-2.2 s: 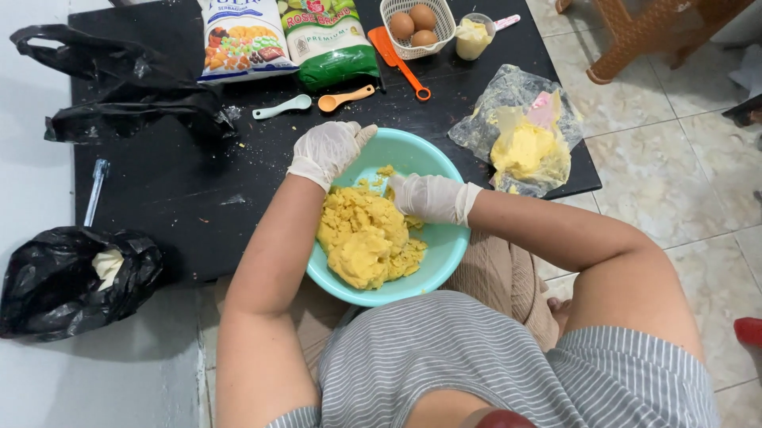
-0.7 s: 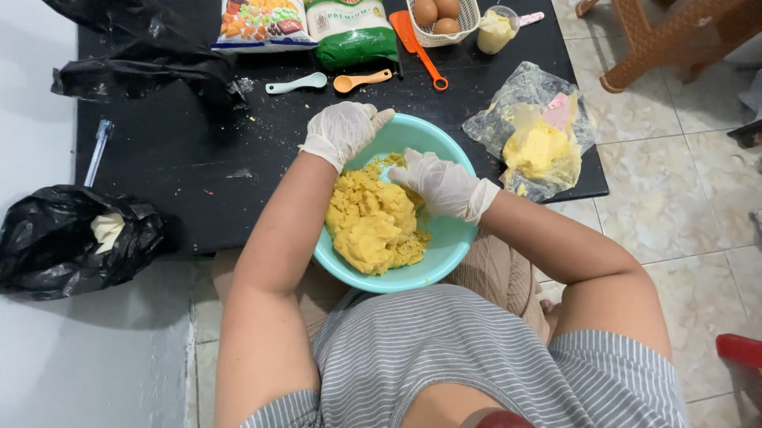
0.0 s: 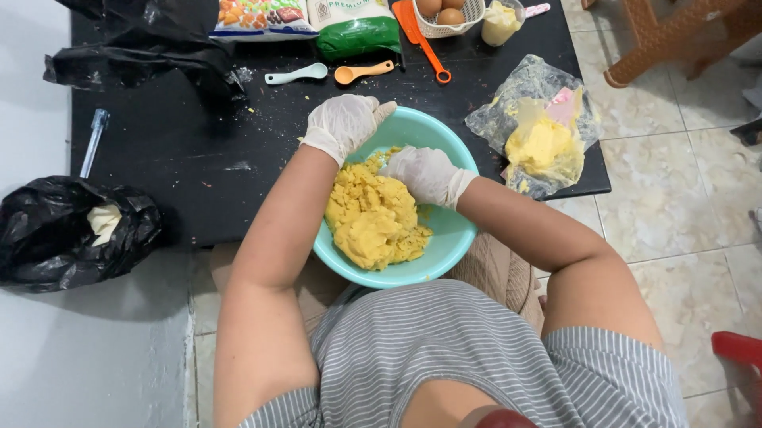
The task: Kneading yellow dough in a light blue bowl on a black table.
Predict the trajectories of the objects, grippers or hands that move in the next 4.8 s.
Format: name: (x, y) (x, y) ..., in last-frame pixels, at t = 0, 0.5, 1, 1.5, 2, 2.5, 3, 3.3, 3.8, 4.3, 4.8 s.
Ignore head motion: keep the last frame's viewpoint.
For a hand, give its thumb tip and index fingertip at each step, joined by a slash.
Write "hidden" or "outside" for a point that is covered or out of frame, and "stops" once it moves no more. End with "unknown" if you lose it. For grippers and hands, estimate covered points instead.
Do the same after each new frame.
left hand: (396, 102)/(377, 104) (392, 98)/(373, 117) (393, 98)/(377, 119) (391, 95)/(377, 117) (389, 96)/(374, 117) (392, 99)/(375, 117) (385, 98)/(370, 118) (384, 97)/(366, 119) (376, 94)/(355, 122) (378, 94)/(358, 120) (384, 92)/(370, 105)
right hand: (401, 184)/(391, 179) (354, 158)/(387, 144) (388, 166)/(362, 146) (373, 158)/(376, 139) (416, 212)/(424, 188) (417, 217)/(391, 175) (396, 170)/(380, 160) (377, 155)/(365, 149) (410, 181)/(385, 156) (422, 208)/(395, 165) (394, 157)/(372, 160)

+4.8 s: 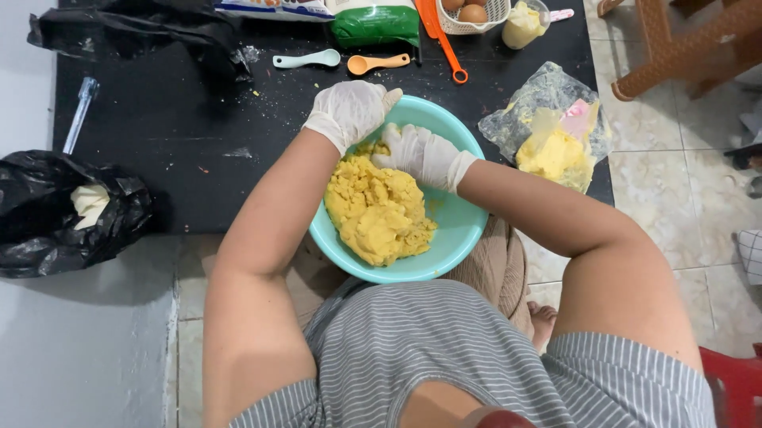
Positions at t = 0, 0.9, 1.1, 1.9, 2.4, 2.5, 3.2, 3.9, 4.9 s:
left hand: (401, 89)/(382, 99) (403, 92)/(381, 109) (403, 92)/(379, 112) (403, 95)/(381, 117) (401, 92)/(372, 118) (401, 91)/(371, 114) (409, 88)/(380, 114) (373, 101)/(376, 84) (406, 86)/(381, 111)
right hand: (401, 154)/(378, 156) (434, 195)/(418, 164) (429, 223)/(416, 163) (380, 170)/(374, 158) (417, 199)/(402, 168) (424, 207)/(445, 212) (422, 200)/(397, 173) (413, 190)/(382, 158) (413, 176)/(375, 152)

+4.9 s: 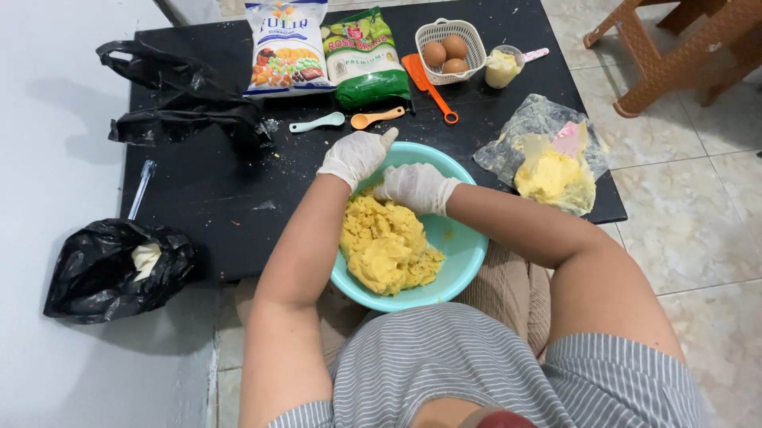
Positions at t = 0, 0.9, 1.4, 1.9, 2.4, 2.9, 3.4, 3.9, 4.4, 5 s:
right hand: (416, 206)/(380, 190) (442, 249)/(408, 194) (424, 235)/(385, 209) (416, 223)/(369, 200) (425, 249)/(403, 217) (384, 208)/(386, 187) (445, 220)/(389, 198) (425, 240)/(399, 214) (403, 198)/(391, 195) (423, 225)/(396, 180)

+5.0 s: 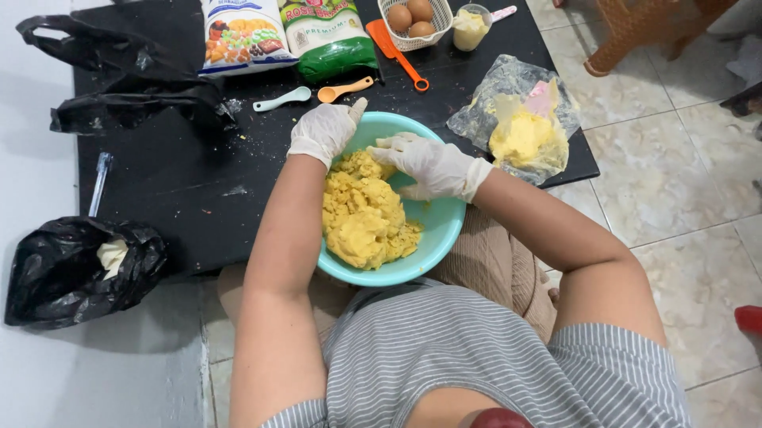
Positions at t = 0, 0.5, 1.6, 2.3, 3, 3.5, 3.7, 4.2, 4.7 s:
left hand: (365, 101)/(347, 121) (364, 99)/(347, 125) (358, 97)/(338, 126) (359, 97)/(341, 120) (364, 93)/(347, 117) (363, 101)/(345, 117) (364, 98)/(346, 117) (367, 104)/(347, 115) (355, 121)/(361, 96)
right hand: (400, 195)/(368, 151) (416, 219)/(374, 174) (395, 209)/(369, 176) (386, 194)/(358, 167) (383, 194)/(365, 162) (383, 193)/(367, 163) (381, 189)/(368, 160) (382, 192)/(369, 161) (383, 197)/(369, 168)

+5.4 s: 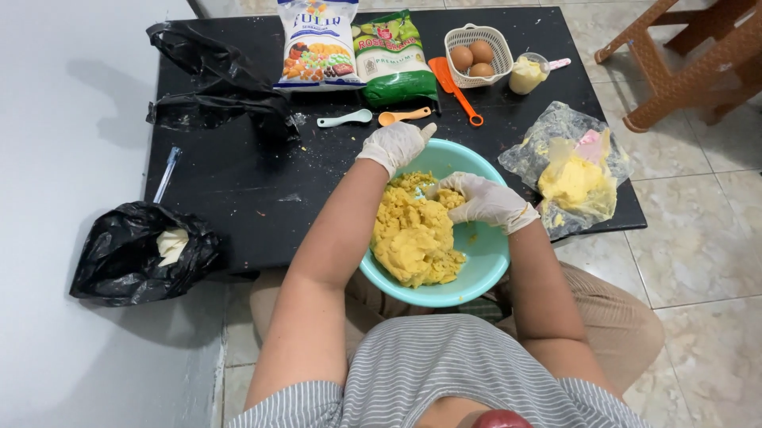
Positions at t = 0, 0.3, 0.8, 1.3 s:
left hand: (436, 131)/(414, 140) (437, 130)/(414, 145) (436, 128)/(412, 146) (434, 128)/(413, 158)
right hand: (446, 224)/(432, 195) (448, 224)/(431, 192) (448, 217)/(441, 199) (466, 245)/(440, 207)

